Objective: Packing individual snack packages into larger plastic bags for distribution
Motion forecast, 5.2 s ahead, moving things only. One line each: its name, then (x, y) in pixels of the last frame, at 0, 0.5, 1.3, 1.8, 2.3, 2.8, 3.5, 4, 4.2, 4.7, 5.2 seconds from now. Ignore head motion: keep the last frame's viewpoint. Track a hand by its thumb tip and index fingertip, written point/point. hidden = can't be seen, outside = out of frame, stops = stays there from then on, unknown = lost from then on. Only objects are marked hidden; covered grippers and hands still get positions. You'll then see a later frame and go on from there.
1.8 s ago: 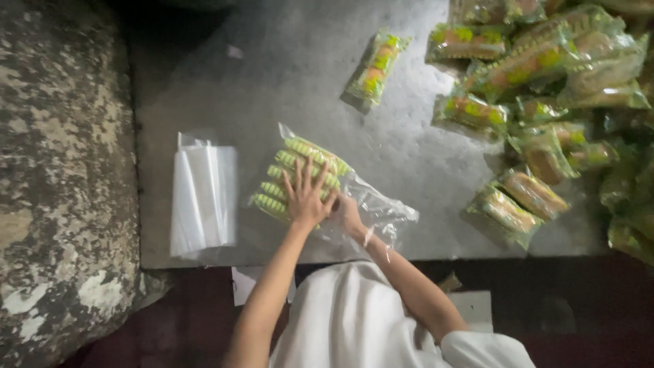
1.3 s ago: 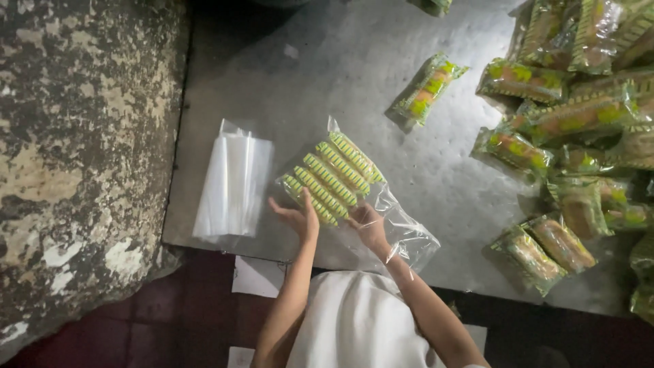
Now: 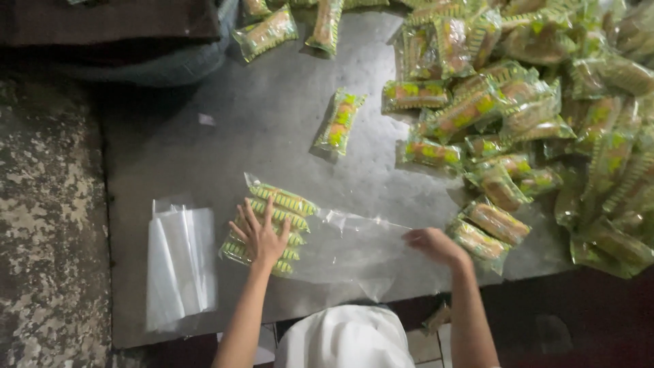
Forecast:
clear plastic bag filled with snack packets: (286, 233) (280, 221) (252, 256) stops
green and yellow snack packet: (340, 123) (337, 122) (387, 173) (461, 215) (437, 194) (385, 232) (405, 271) (407, 271) (390, 284) (406, 273) (407, 257)
green and yellow snack packet: (450, 119) (450, 119) (450, 119) (450, 119) (344, 164) (328, 228) (406, 237) (418, 239) (391, 232) hidden hidden
green and yellow snack packet: (430, 154) (430, 154) (430, 154) (440, 156) (360, 199) (351, 205) (339, 213) (345, 215) (376, 238) (408, 232) (424, 223)
green and yellow snack packet: (475, 105) (475, 105) (475, 105) (475, 105) (373, 163) (345, 183) (345, 183) (345, 183) (345, 183) (346, 181) (370, 214)
left hand: (289, 217)/(270, 195) (291, 214)/(275, 198) (388, 184)/(375, 174) (457, 160)/(462, 121) (356, 195)/(339, 166) (297, 246)/(320, 244) (325, 228)/(319, 193) (317, 229)/(329, 205) (337, 242)/(361, 216) (345, 205)/(328, 171) (330, 225)/(349, 199)
right hand: (411, 242)/(403, 235) (325, 141)/(342, 141) (408, 193)/(415, 169) (484, 246)/(478, 234) (473, 221)/(457, 203) (433, 210)/(396, 211) (486, 269)/(450, 236) (472, 279)/(454, 229) (423, 296)/(407, 229) (448, 276)/(428, 236) (464, 251)/(430, 219)

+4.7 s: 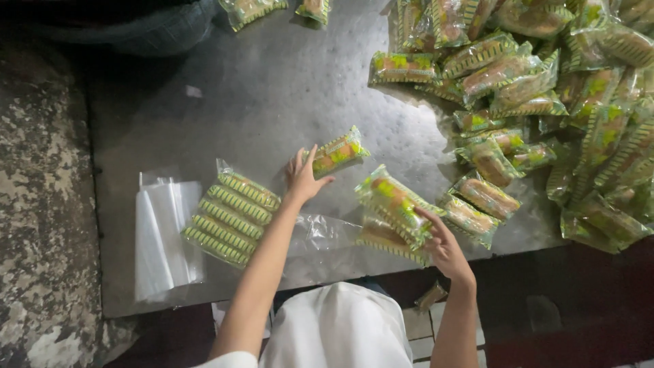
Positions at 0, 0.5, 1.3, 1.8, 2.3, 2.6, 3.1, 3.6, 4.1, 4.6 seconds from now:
clear plastic bag filled with snack packets: (237, 220) (237, 220) (236, 226) (251, 142) (253, 144) (251, 150) (251, 153) (249, 153) (247, 155) (253, 155)
green and yellow snack packet: (390, 240) (391, 223) (368, 230) (385, 223) (338, 232) (324, 228) (352, 251) (345, 243) (325, 256) (351, 266)
green and yellow snack packet: hidden hidden (378, 203) (401, 202) (348, 206) (354, 210) (366, 220) (361, 218) (339, 231) (367, 239)
green and yellow snack packet: (396, 204) (413, 195) (380, 191) (415, 194) (357, 195) (335, 203) (379, 214) (368, 216) (352, 225) (380, 234)
green and yellow snack packet: (335, 154) (356, 183) (413, 198) (448, 201) (384, 201) (359, 200) (409, 214) (389, 208) (379, 219) (404, 229)
left hand: (334, 180)/(317, 145) (317, 196)/(336, 168) (280, 226)/(248, 206) (297, 181)/(265, 155) (282, 229)/(280, 224) (277, 245)/(270, 224) (278, 218)/(279, 215) (273, 228)/(283, 208) (287, 212)/(286, 213) (306, 217)/(305, 216)
right hand: (434, 245)/(417, 208) (452, 220)/(419, 191) (426, 204)/(417, 199) (465, 216)/(458, 211) (403, 226)/(398, 219) (376, 219)/(376, 211) (423, 232)/(409, 226) (392, 223)/(397, 213) (394, 242)/(381, 234) (416, 252)/(406, 240)

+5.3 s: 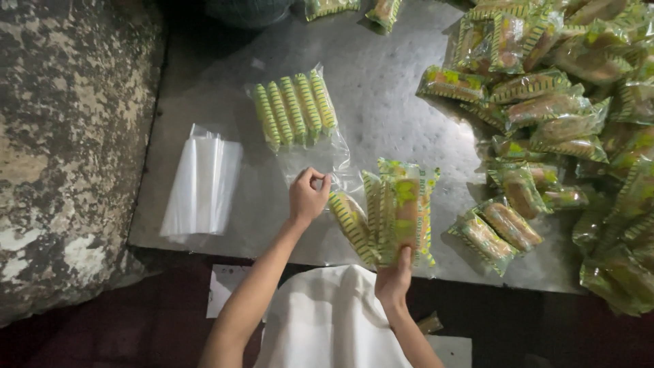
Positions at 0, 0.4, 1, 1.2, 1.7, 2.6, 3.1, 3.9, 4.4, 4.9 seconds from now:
clear plastic bag filled with snack packets: (300, 123) (301, 122) (304, 121) (308, 129) (317, 145) (315, 147) (312, 151) (296, 167) (295, 161) (297, 156)
green and yellow snack packet: (354, 227) (343, 174) hidden hidden hidden hidden hidden hidden hidden hidden
green and yellow snack packet: (411, 213) (375, 181) hidden hidden hidden hidden hidden hidden hidden hidden
left hand: (328, 175)/(321, 185) (332, 194)/(325, 190) (305, 206)/(305, 202) (303, 195)/(304, 187) (315, 187)/(312, 180) (319, 211)/(313, 194) (328, 202)/(318, 187) (366, 211)/(358, 185) (347, 231)/(332, 193) (314, 230)/(303, 199)
right hand: (405, 247)/(401, 231) (369, 207)/(369, 203) (351, 182)/(352, 179) (348, 225)/(354, 224) (350, 269)/(348, 248) (354, 236)/(360, 230) (341, 248)/(349, 228) (310, 257)/(315, 240) (324, 249)/(317, 226) (325, 249)/(317, 224)

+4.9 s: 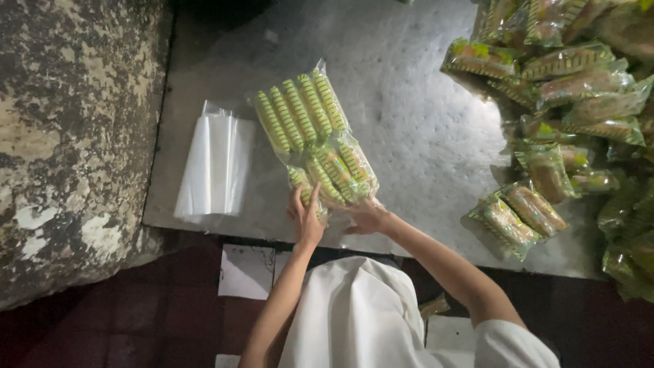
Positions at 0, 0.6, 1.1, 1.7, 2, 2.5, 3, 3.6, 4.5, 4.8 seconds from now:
clear plastic bag filled with snack packets: (313, 138) (311, 140) (312, 139) (314, 137) (315, 135) (311, 133) (314, 133) (314, 128) (308, 125) (305, 124)
green and yellow snack packet: (505, 227) (505, 227) (505, 227) (505, 227) (505, 227) (478, 213) (378, 228) (345, 169) hidden hidden
left hand: (329, 215)/(319, 184) (339, 215)/(328, 187) (327, 206)/(328, 194) (337, 200)/(343, 201) (348, 205)/(349, 208) (336, 204)/(334, 194) (342, 186)/(342, 186) (352, 199)/(375, 183) (345, 164)/(343, 133) (344, 161)/(341, 131)
right hand: (339, 234)/(331, 208) (336, 212)/(333, 204) (347, 209)/(346, 190) (356, 207)/(356, 172) (401, 229)/(394, 221) (471, 233)/(493, 227) (382, 245)/(390, 245) (356, 197)/(364, 205) (353, 178)/(363, 164) (347, 173)/(357, 158)

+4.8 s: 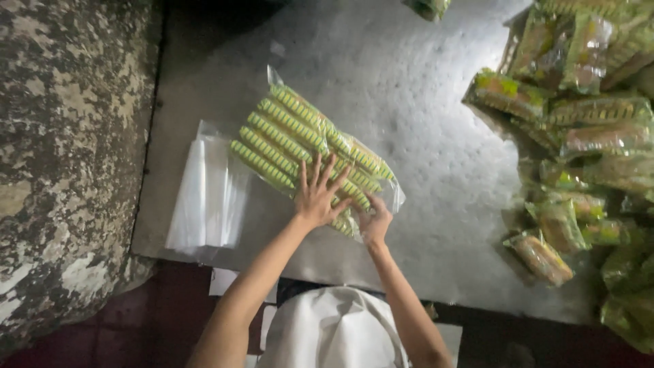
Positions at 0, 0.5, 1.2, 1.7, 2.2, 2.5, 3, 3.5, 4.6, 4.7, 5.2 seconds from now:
clear plastic bag filled with snack packets: (312, 151) (312, 159) (309, 157) (310, 149) (309, 145) (305, 152) (306, 153) (312, 172) (314, 164) (312, 165) (331, 190)
left hand: (353, 200)/(351, 167) (355, 188)/(350, 153) (355, 184)/(354, 151) (342, 190)/(295, 199) (344, 166)/(323, 141) (363, 166)/(358, 140) (305, 171)/(275, 167) (365, 225)/(346, 195) (333, 208)/(290, 212) (337, 210)/(289, 210) (356, 222)/(320, 211)
right hand: (353, 203)/(364, 189) (368, 212)/(378, 194) (354, 198)/(361, 183) (345, 219)/(345, 209) (377, 199)/(382, 187) (368, 185)/(374, 175) (361, 188)/(375, 172) (368, 237)/(364, 242) (337, 223)/(338, 220) (341, 225)/(343, 221) (358, 263)/(358, 253)

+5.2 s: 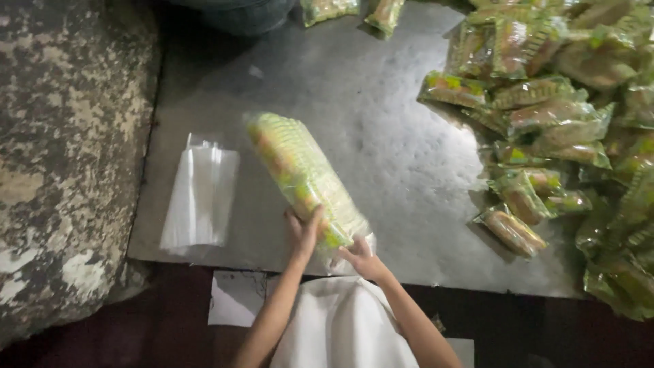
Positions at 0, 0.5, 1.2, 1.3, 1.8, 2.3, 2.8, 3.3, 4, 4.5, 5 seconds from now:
clear plastic bag filled with snack packets: (305, 179) (333, 175) (606, 193) hidden hidden hidden hidden hidden hidden hidden hidden
empty clear plastic bag: hidden hidden hidden hidden (201, 197) (193, 194) (198, 193) (155, 199) (226, 183) (250, 170) (287, 193)
left hand: (324, 197)/(296, 198) (331, 202)/(288, 195) (566, 223)/(592, 164) (550, 201)/(565, 156) (237, 195)/(230, 192) (224, 201)/(215, 194) (224, 198)/(223, 199) (117, 166)/(116, 168) (240, 217)/(225, 151) (202, 196)/(247, 136) (255, 217)/(295, 175)
right hand: (337, 248)/(338, 241) (368, 232)/(367, 228) (562, 247)/(566, 226) (536, 217)/(537, 199) (420, 167)/(418, 161) (282, 212)/(281, 209) (286, 207)/(285, 204) (244, 188)/(240, 181) (268, 200)/(233, 150) (267, 251)/(248, 195) (278, 204)/(286, 131)

